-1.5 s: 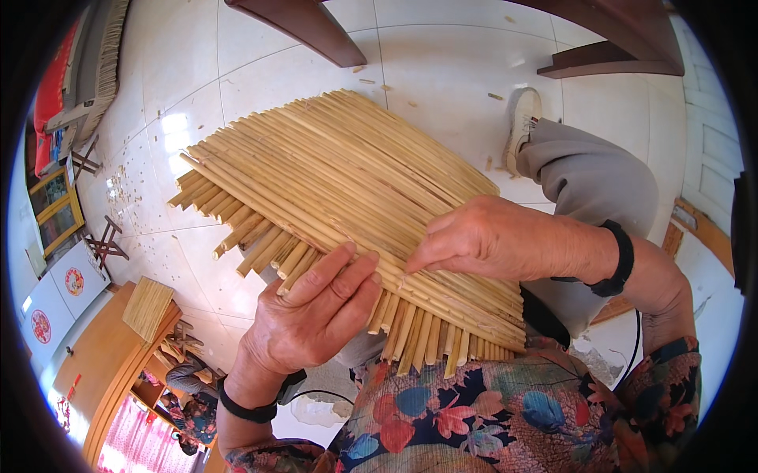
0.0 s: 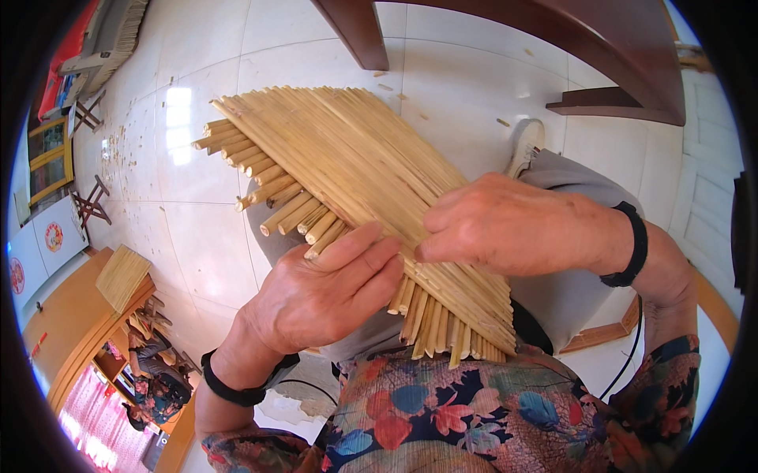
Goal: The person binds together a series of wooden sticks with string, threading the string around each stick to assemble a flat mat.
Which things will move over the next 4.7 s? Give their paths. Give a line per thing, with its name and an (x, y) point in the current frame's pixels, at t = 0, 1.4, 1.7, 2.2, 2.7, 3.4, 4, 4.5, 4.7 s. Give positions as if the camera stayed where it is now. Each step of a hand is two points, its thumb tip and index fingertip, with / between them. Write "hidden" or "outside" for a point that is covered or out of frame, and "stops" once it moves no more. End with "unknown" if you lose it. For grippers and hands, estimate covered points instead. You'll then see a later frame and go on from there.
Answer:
wooden stick mat: (373, 195) (445, 214) (439, 207) (453, 205) (454, 209) (466, 195) (451, 215) (447, 230) (442, 243)
left hand: (367, 281)/(388, 261) (441, 190)/(438, 187) (450, 191)/(446, 187) (442, 189)/(438, 185) (459, 186)/(454, 182) (514, 208)/(508, 173) (485, 268)/(491, 230) (470, 290)/(485, 261) (468, 303)/(483, 274)
right hand: (457, 254)/(448, 254) (502, 184)/(477, 172) (506, 184)/(484, 172) (521, 185)/(509, 175) (527, 185)/(504, 170) (544, 208)/(531, 177) (526, 228)/(511, 201) (534, 242)/(519, 219) (531, 246)/(516, 227)

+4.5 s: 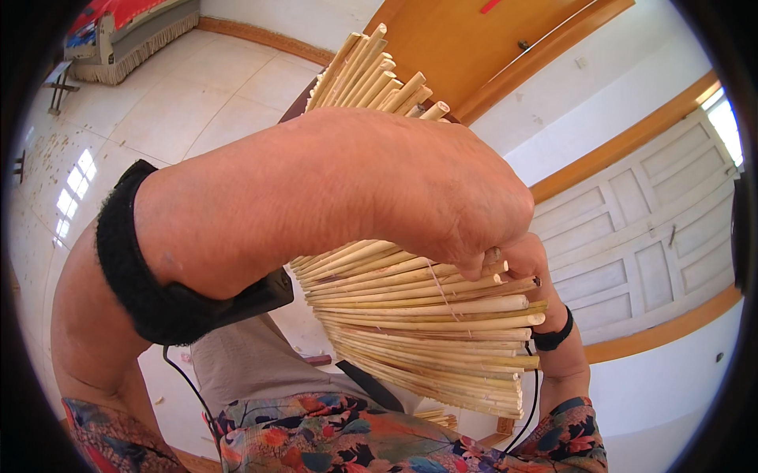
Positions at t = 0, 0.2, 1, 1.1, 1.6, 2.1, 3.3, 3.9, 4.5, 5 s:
wooden stick mat: (403, 270) (399, 282) (410, 292) (412, 292) (415, 297) (415, 296) (416, 310) (392, 276) (477, 160) (462, 115)
left hand: (472, 255)/(469, 239) (475, 267)/(470, 252) (486, 285)/(476, 272) (484, 286)/(473, 271) (509, 297)/(531, 292) (513, 291)/(479, 275) (464, 286)/(467, 264) (432, 255)/(433, 234) (417, 72)/(407, 60) (306, 80)/(311, 91)
right hand: (465, 277)/(454, 254) (466, 278)/(455, 258) (482, 294)/(470, 269) (485, 291)/(473, 264) (476, 294)/(470, 271) (470, 298)/(468, 276) (465, 300)/(462, 276) (466, 274)/(458, 232) (543, 273)/(579, 216) (472, 241)/(478, 214)

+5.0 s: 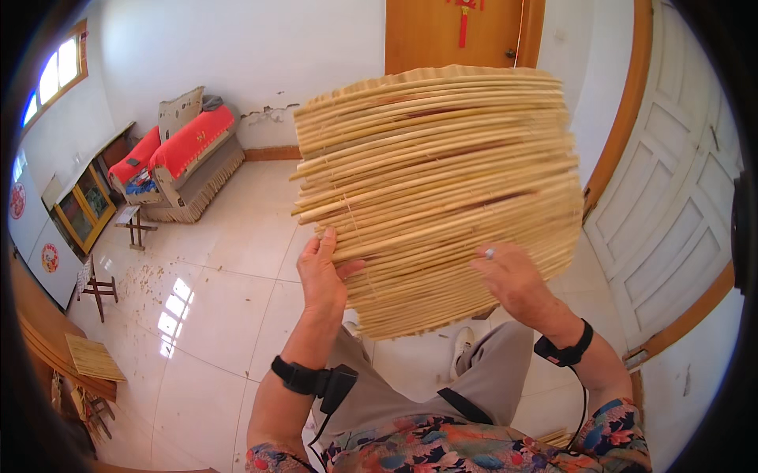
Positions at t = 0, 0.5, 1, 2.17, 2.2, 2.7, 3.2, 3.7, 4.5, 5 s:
wooden stick mat: (436, 195) (421, 240) (419, 254) (413, 258) (413, 259) (424, 260) (412, 272) stops
thin binding string: hidden hidden (373, 268) (371, 274) (371, 274) (362, 265) (363, 261) (377, 277) (380, 277) (392, 274)
left hand: (329, 226)/(338, 227) (352, 262)/(355, 264) (358, 272)/(362, 275) (355, 276)/(366, 281) (355, 276)/(366, 281) (358, 278)/(367, 284) (358, 273)/(368, 278) (372, 283)/(375, 280) (368, 282)/(374, 282) (370, 290)/(376, 293)
right hand: (491, 279)/(479, 260) (435, 308)/(424, 294) (393, 279)/(389, 273) (375, 283)/(375, 278) (374, 282)/(375, 278) (366, 265)/(368, 262) (373, 237)/(377, 242) (385, 275)/(392, 272) (393, 272)/(396, 275) (419, 256)/(413, 244)

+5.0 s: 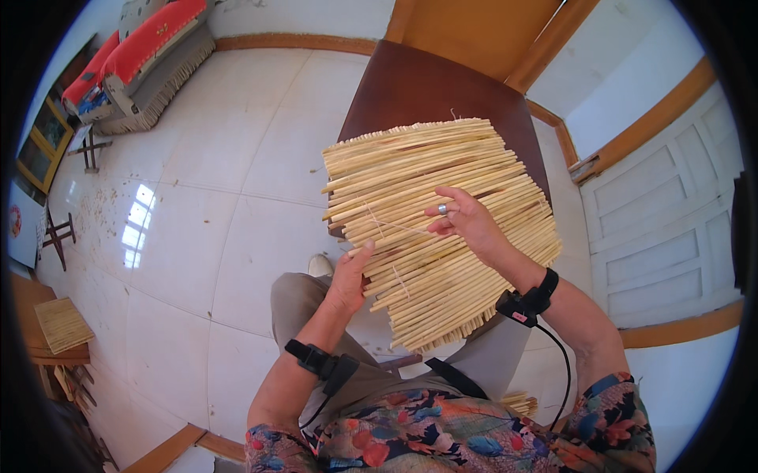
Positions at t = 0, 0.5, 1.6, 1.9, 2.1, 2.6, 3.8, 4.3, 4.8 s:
wooden stick mat: (436, 225) (443, 202) (441, 244) (478, 249) (495, 258) (488, 262) (446, 273) (448, 250) (440, 259)
thin binding string: (405, 228) (440, 233) (423, 299) (438, 303) (464, 301) (467, 266) (433, 250) (435, 242) (421, 250)
left hand: (372, 244)/(377, 243) (372, 242)/(373, 230) (379, 334)/(369, 319) (410, 345)/(402, 324) (445, 326)/(435, 304) (453, 283)/(443, 274) (421, 257)/(416, 254) (437, 240)/(415, 241) (422, 237)/(401, 241)
right hand: (447, 212)/(437, 191) (499, 230)/(491, 191) (451, 296)/(443, 294) (462, 314)/(456, 306) (477, 310)/(473, 303) (470, 273)/(465, 273) (435, 248)/(436, 251) (431, 249)/(432, 252) (426, 263)/(431, 264)

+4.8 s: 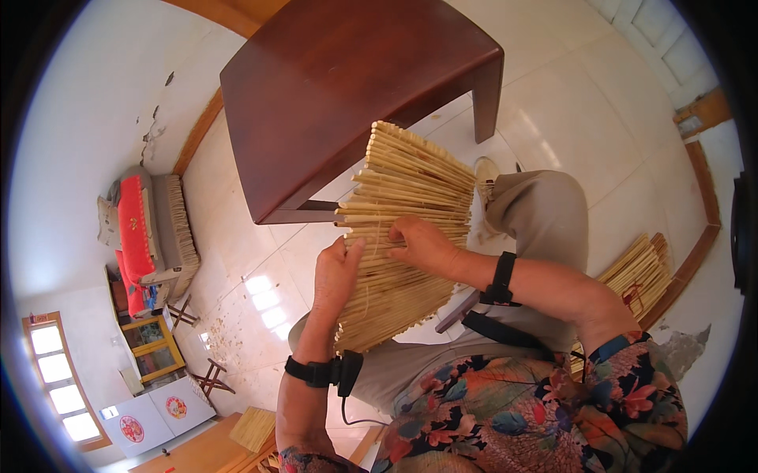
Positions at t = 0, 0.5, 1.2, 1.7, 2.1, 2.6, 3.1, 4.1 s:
wooden stick mat: (403, 231) (406, 242) (404, 241) (405, 242) (403, 241) (404, 242) (404, 243) (431, 225)
thin binding string: (379, 239) (380, 239) (391, 237) (414, 212) (385, 216) (381, 237) (380, 238) hidden
left hand: (360, 240)/(354, 249) (360, 235)/(355, 244) (362, 237)/(356, 246) (362, 237)/(357, 250) (365, 237)/(359, 250) (366, 241)/(358, 256) (364, 243)/(361, 254) (408, 258)/(394, 254)
right hand: (392, 247)/(399, 240) (397, 241)/(401, 238) (416, 236)/(418, 240) (450, 188)/(458, 188) (412, 160)/(407, 170) (395, 246)/(386, 241) (395, 247)/(386, 244) (428, 252)/(419, 246)

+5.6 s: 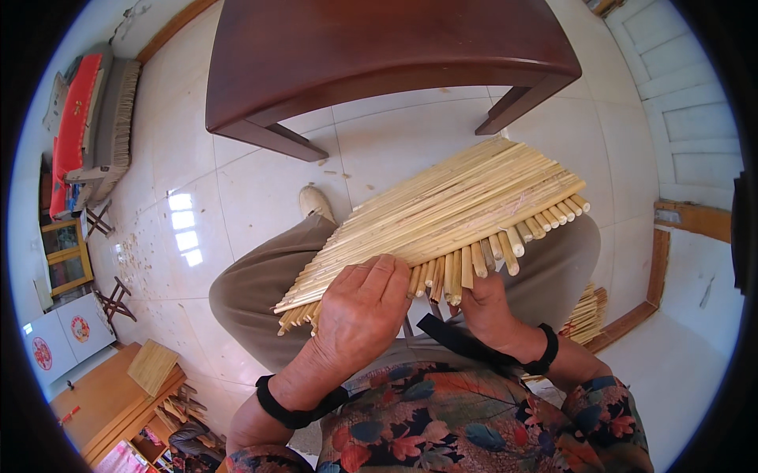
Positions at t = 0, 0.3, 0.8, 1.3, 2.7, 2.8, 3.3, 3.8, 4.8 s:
wooden stick mat: (432, 225) (431, 225) (429, 228) (430, 230) (429, 229) (425, 230) (391, 253) (351, 271) (339, 280)
thin binding string: hidden hidden hidden hidden hidden hidden hidden (439, 294) (331, 301)
left hand: (400, 295)/(401, 261) (399, 298)/(404, 264) (397, 301)/(404, 267) (404, 298)/(408, 264) (407, 282)/(412, 261) (403, 279)/(407, 261) (372, 290)/(372, 276) (341, 312)/(344, 301) (336, 327)/(342, 305)
right hand: (447, 283)/(436, 286) (446, 287)/(433, 283) (448, 283)/(434, 281) (449, 281)/(433, 279) (441, 247)/(427, 243) (440, 251)/(424, 245) (548, 275)/(546, 277) (372, 291)/(379, 284) (290, 232)/(297, 247)

